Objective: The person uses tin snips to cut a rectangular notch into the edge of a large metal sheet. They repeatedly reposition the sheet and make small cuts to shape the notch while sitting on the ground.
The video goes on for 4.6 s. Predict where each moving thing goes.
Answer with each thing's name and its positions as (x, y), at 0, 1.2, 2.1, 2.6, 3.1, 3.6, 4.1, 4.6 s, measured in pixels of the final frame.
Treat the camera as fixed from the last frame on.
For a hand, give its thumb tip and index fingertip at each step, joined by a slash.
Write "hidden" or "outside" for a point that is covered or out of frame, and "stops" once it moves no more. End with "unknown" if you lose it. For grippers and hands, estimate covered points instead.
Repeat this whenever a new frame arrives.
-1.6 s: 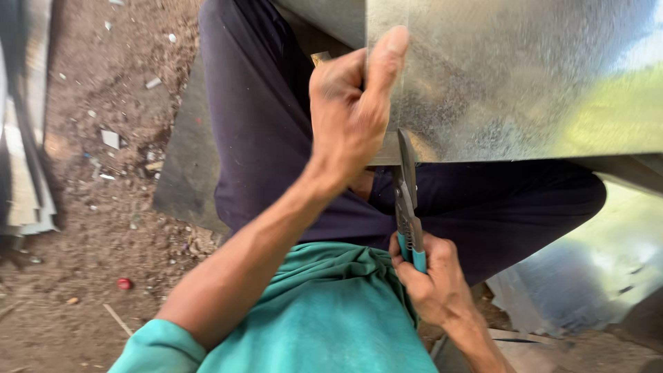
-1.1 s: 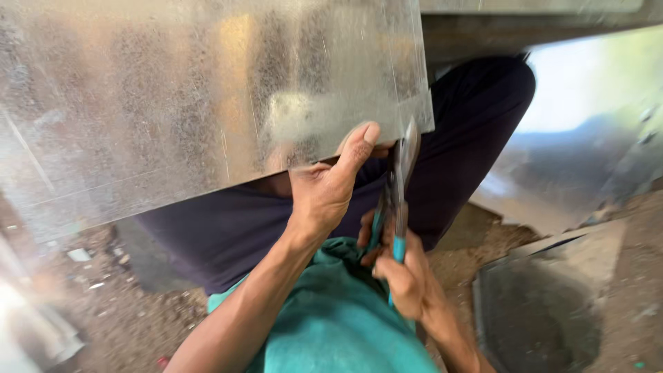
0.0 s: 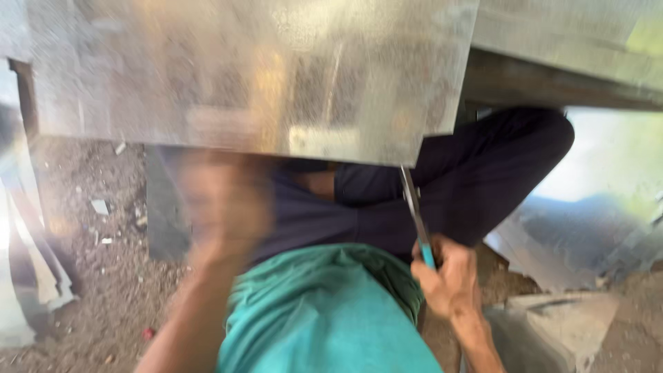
tin snips with teal handles: (417, 220) (345, 200) (422, 206) (431, 217) (430, 216) (339, 195) (334, 185) (404, 207)
large galvanized metal sheet: (254, 73) (356, 69) (312, 74) (262, 65) (288, 56) (364, 47) (347, 49) (303, 61)
left hand: (247, 131)/(258, 126) (272, 110)/(276, 133) (417, 146)/(414, 137) (438, 138)/(425, 138) outside (262, 149)/(270, 140) (265, 150)/(271, 142) (318, 111)/(331, 146)
right hand: (418, 262)/(417, 260) (344, 256)/(344, 255) (395, 260)/(387, 228) (416, 252)/(414, 248) (414, 265)/(410, 261) (341, 260)/(324, 225) (340, 248)/(335, 242) (402, 269)/(380, 235)

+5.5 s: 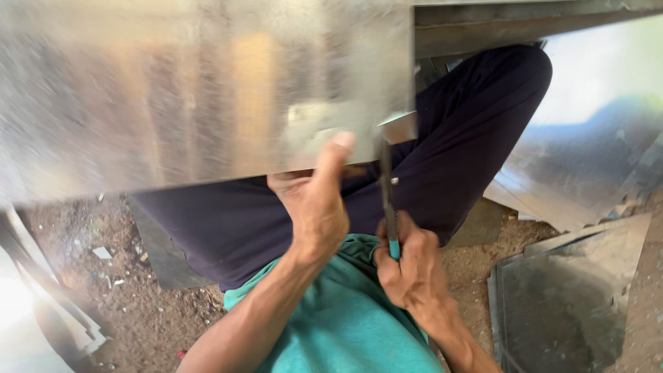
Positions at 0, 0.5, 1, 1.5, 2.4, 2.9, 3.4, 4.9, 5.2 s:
tin snips with teal handles: (388, 197) (402, 202) (321, 203) (305, 189) (391, 182) (396, 178) (424, 181) (326, 195) (310, 185)
large galvanized metal sheet: (207, 88) (178, 88) (324, 38) (279, 50) (223, 68) (221, 77) (128, 6) hidden hidden
left hand: (341, 124)/(329, 118) (173, 147)/(188, 125) (240, 169)/(248, 160) (226, 173)/(235, 163) (377, 126)/(376, 117) (373, 131)/(374, 123) (370, 144)/(351, 109) (202, 160)/(217, 150) (205, 154)/(219, 147)
right hand: (387, 242)/(388, 233) (402, 249)/(404, 244) (331, 274)/(313, 238) (321, 258)/(311, 240) (369, 243)/(359, 210) (371, 236)/(364, 227) (392, 206)/(394, 188) (348, 263)/(319, 226) (326, 253)/(307, 219)

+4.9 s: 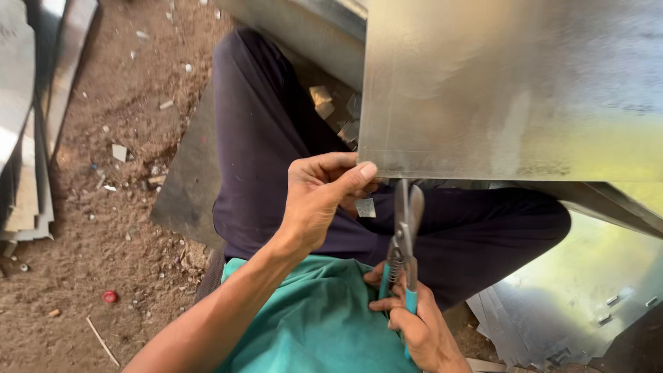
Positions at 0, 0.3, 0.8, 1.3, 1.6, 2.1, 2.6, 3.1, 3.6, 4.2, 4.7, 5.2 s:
tin snips with teal handles: (403, 249) (396, 233) (400, 224) (453, 275) (439, 262) (451, 253) (450, 271) (400, 241) (388, 209) (435, 265) (448, 248) (453, 253)
large galvanized metal sheet: (515, 89) (495, 94) (483, 98) (404, 94) (398, 104) (418, 112) (392, 91) (510, 123) (479, 117) (447, 104) (400, 100) (424, 94)
left hand: (369, 168)/(375, 166) (371, 165)/(375, 165) (372, 162)/(376, 164) (432, 173)/(414, 201) (460, 208)/(460, 203) (485, 205)/(482, 201) (452, 222)/(436, 189) (364, 160)/(368, 158) (362, 160)/(368, 158) (421, 134)/(401, 171) (465, 205)/(462, 198) (488, 166)/(471, 159)
right hand: (395, 315)/(375, 268) (384, 295)/(369, 256) (390, 277)/(385, 275) (424, 316)/(423, 278) (408, 306)/(406, 269) (422, 288)/(413, 284) (433, 305)/(432, 299) (382, 305)/(368, 265) (374, 270)/(364, 250) (415, 313)/(407, 281) (416, 288)/(416, 254) (443, 290)/(451, 282)

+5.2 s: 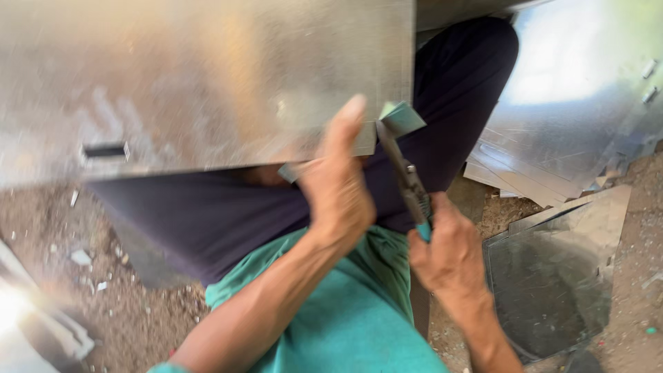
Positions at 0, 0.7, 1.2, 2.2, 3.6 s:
tin snips with teal handles: (408, 181) (388, 200) (297, 202) (401, 208) (401, 210)
large galvanized metal sheet: (207, 85) (237, 70) (248, 64) (182, 92) (186, 103)
left hand: (344, 103)/(332, 99) outside/(19, 158) (194, 183)/(211, 168) (317, 142)/(316, 164) (24, 179)/(36, 144)
right hand: (416, 228)/(424, 210) (393, 256)/(384, 248) (310, 271)/(292, 236) (389, 270)/(373, 232) (401, 254)/(396, 250)

